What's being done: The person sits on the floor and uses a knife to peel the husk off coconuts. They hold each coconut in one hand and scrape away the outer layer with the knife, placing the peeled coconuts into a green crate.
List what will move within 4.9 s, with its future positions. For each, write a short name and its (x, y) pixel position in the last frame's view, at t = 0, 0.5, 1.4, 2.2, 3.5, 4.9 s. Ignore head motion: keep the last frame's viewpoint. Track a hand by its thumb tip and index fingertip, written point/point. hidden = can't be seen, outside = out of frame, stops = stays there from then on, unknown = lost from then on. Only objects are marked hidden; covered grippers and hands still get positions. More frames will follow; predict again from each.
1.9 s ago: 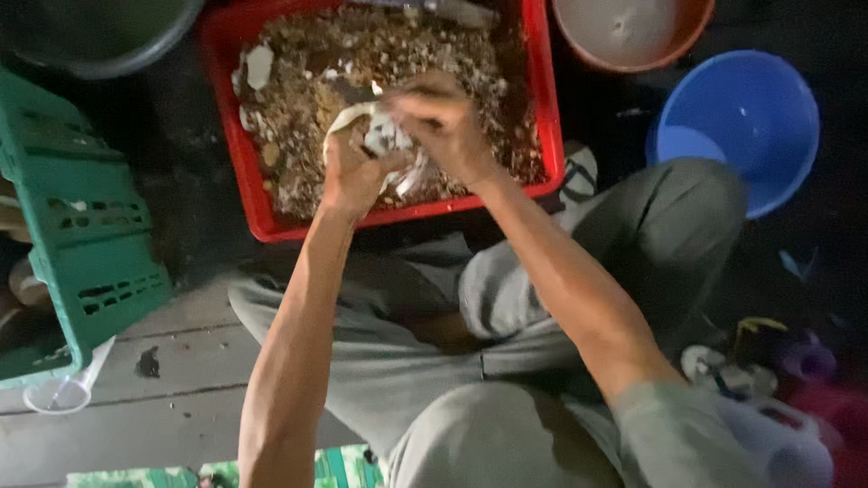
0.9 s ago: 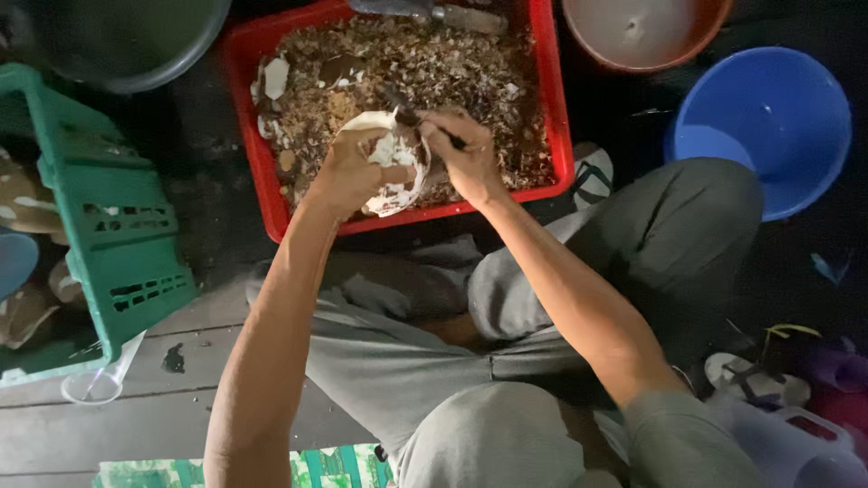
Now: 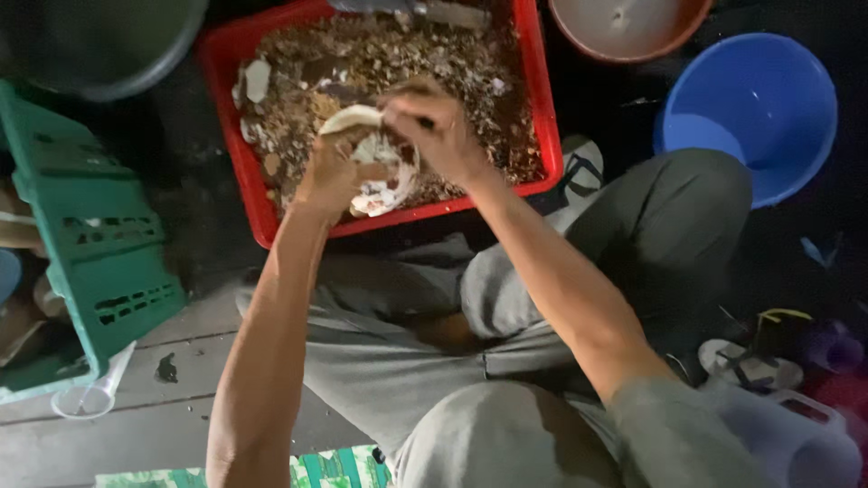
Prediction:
small dark peeling knife: (393, 111) (400, 111) (401, 117) (428, 113) (369, 103) (380, 103)
left hand: (399, 172)/(392, 145) (397, 166)/(384, 131) (400, 173)/(381, 131) (405, 156)/(387, 117) (406, 159)/(395, 126) (409, 157)/(398, 128)
right hand: (384, 128)/(377, 128) (406, 114)/(398, 95) (395, 118)/(390, 108) (425, 118)/(420, 99) (401, 126)/(394, 110) (405, 122)/(402, 118)

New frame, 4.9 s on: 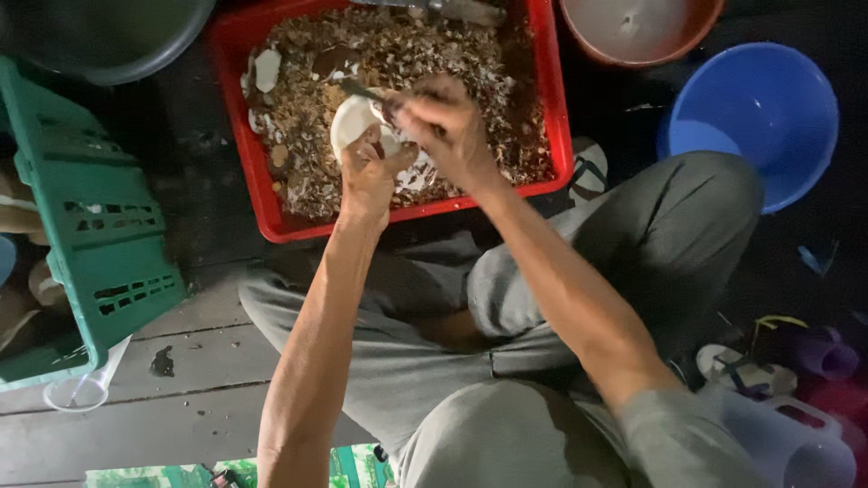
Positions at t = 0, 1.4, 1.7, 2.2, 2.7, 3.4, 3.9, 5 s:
white peeled coconut flesh: (377, 144) (408, 137) (422, 132) (298, 116) (393, 136) (452, 77) hidden hidden
small dark peeling knife: (372, 95) hidden hidden (510, 115) hidden hidden hidden hidden
brown coconut with white patches: (14, 206) (14, 206) (14, 206) (14, 206) (14, 206) (14, 206) outside hidden
left hand: (404, 151)/(392, 121) (396, 140)/(366, 98) (353, 133)/(358, 83) (299, 146)/(294, 150) (380, 138)/(361, 120) (466, 98)/(423, 41) (40, 182)/outside unknown
right hand: (401, 115)/(398, 110) (435, 120)/(426, 82) (452, 136)/(448, 101) outside (398, 128)/(382, 84) (446, 100)/(455, 43) outside (487, 35)/(475, 39)

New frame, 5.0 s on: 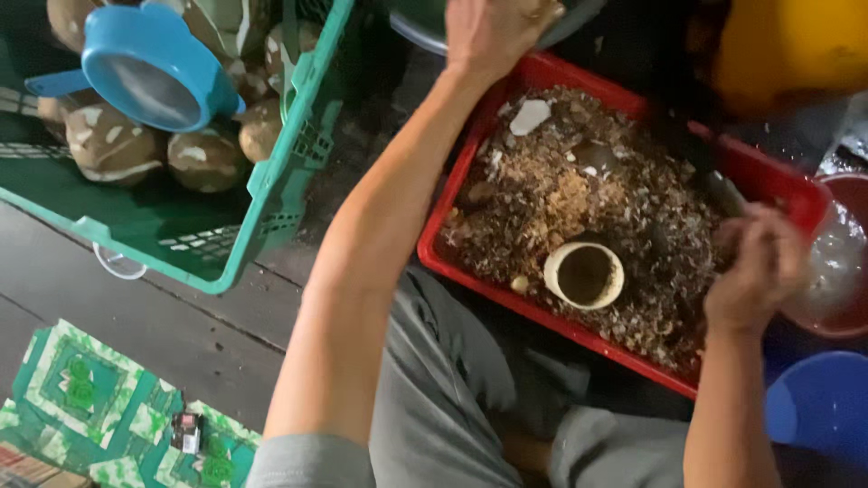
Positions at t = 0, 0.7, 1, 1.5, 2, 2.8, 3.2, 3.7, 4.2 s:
brown coconut with white patches: (206, 159) (206, 159) (243, 154) (225, 158) (352, 4) outside stops
brown coconut with white patches: (263, 130) (263, 130) (263, 130) (263, 130) (263, 130) (263, 130) (263, 130) (275, 108) (289, 24)
blue plastic strainer: (155, 68) (155, 68) (155, 68) (183, 106) (208, 110) stops
right hand: (761, 228)/(745, 222) (602, 215)/(594, 212) (521, 201)/(511, 196) (551, 224)/(539, 215) (647, 252)/(637, 238) (628, 261)/(621, 245) (640, 260)/(632, 246) (637, 261)/(629, 249) (651, 234)/(634, 223)

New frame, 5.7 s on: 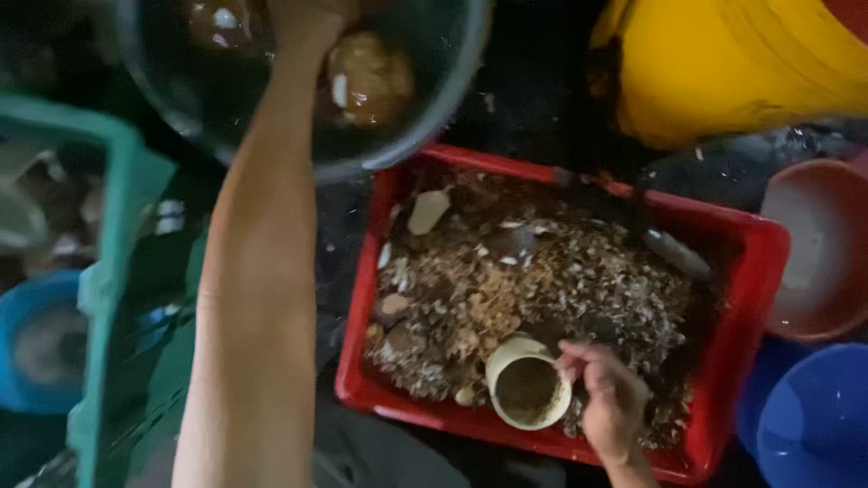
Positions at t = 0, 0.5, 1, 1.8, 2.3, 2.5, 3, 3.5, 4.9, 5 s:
brown coconut with white patches: hidden (490, 256) (569, 420) (568, 428) (544, 419) (554, 416) (536, 414) (555, 416) (550, 421) (551, 428)
brown coconut with white patches: (63, 387) (63, 387) (63, 387) (63, 387) (63, 387) (63, 387) (63, 387) (34, 384) (294, 121) (321, 126)
right hand: (600, 362)/(572, 345) (607, 388)/(572, 355) (579, 364)/(541, 352) (645, 436)/(587, 360) (562, 459)/(553, 380) (537, 452)/(562, 380) (573, 401)/(561, 350) (606, 424)/(591, 362) (583, 422)/(573, 363) (585, 427)/(573, 365)

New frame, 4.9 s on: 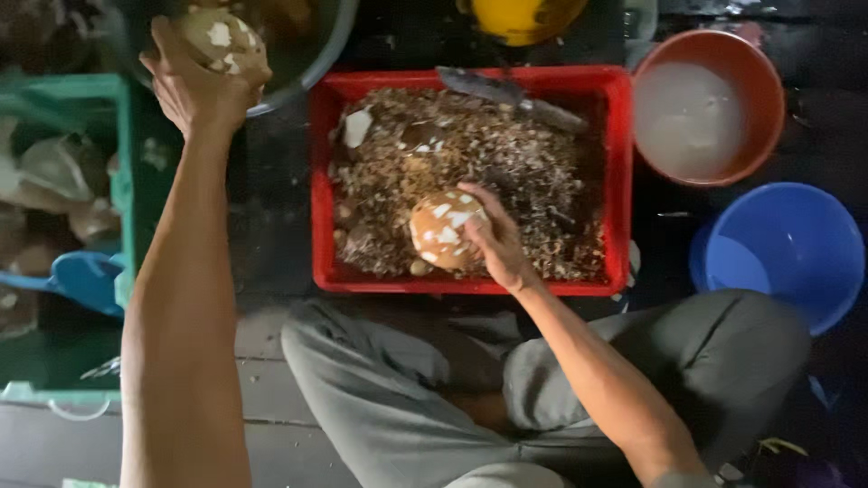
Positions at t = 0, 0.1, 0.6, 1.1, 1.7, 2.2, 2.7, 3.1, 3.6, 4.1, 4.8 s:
small dark peeling knife: (555, 219) (555, 219) (555, 219) (555, 219) (550, 216) (479, 199) hidden hidden hidden hidden hidden
large wooden-handled knife: (515, 99) (515, 99) (515, 99) (515, 99) (515, 99) (515, 99) (515, 99) (506, 89) (454, 212) (442, 238) (458, 219)
brown coconut with white patches: (449, 228) (450, 231) (457, 213) (448, 220) (443, 212) (446, 209) (442, 213) (445, 215) (439, 205) stops
brown coconut with white patches: (220, 46) (240, 48) (281, 51) (281, 51) hidden hidden hidden hidden hidden hidden hidden
left hand: (249, 79)/(158, 18) (262, 70)/(180, 1) (474, 253)/(453, 165) (471, 259)/(438, 165) (466, 248)/(403, 178) (473, 235)/(421, 178) (447, 218)/(419, 179) (472, 243)/(422, 185) (467, 230)/(416, 175) (466, 236)/(423, 175) (462, 237)/(427, 179)
right hand: (469, 218)/(463, 187) (470, 219)/(462, 187) (548, 163)/(540, 155) (541, 210)/(554, 191) (534, 207)/(545, 155) (489, 206)/(487, 179) (521, 160)/(519, 152) (539, 108)/(545, 86) (501, 217)/(513, 202) (486, 233)/(499, 216) (496, 215)/(508, 189)

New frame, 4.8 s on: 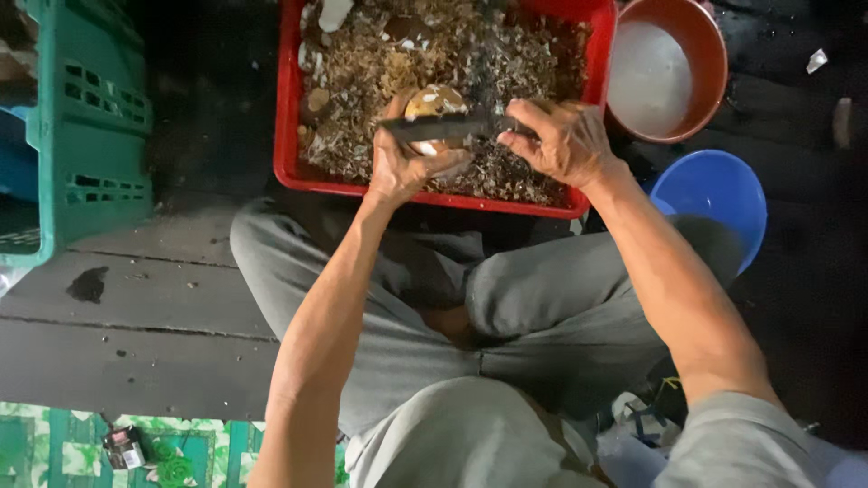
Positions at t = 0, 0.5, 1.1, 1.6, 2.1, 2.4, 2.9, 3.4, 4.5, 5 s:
large wooden-handled knife: (481, 126) (594, 58) (499, 120) (545, 83) (508, 97) (507, 95) (505, 94) (496, 97) (529, 62) (529, 51)
brown coconut with white patches: (437, 121) (438, 132) (447, 124) (442, 138) (444, 141) (433, 137) (444, 139) (442, 137) (443, 132) (432, 133)
left hand: (464, 158)/(430, 90) (454, 165)/(425, 101) (469, 168)/(430, 93) (473, 177)/(406, 96) (475, 178)/(407, 106) (463, 181)/(392, 104) (474, 179)/(412, 105) (474, 177)/(409, 97) (469, 163)/(413, 105) (454, 196)/(409, 73)
right hand: (501, 139)/(515, 114) (570, 105)/(576, 106) (527, 128)/(542, 118) (540, 115)/(540, 112) (526, 128)/(537, 133) (520, 127)/(540, 135) (520, 125)/(539, 133) (516, 130)/(539, 136) (544, 110)/(547, 114) (516, 155)/(529, 144)

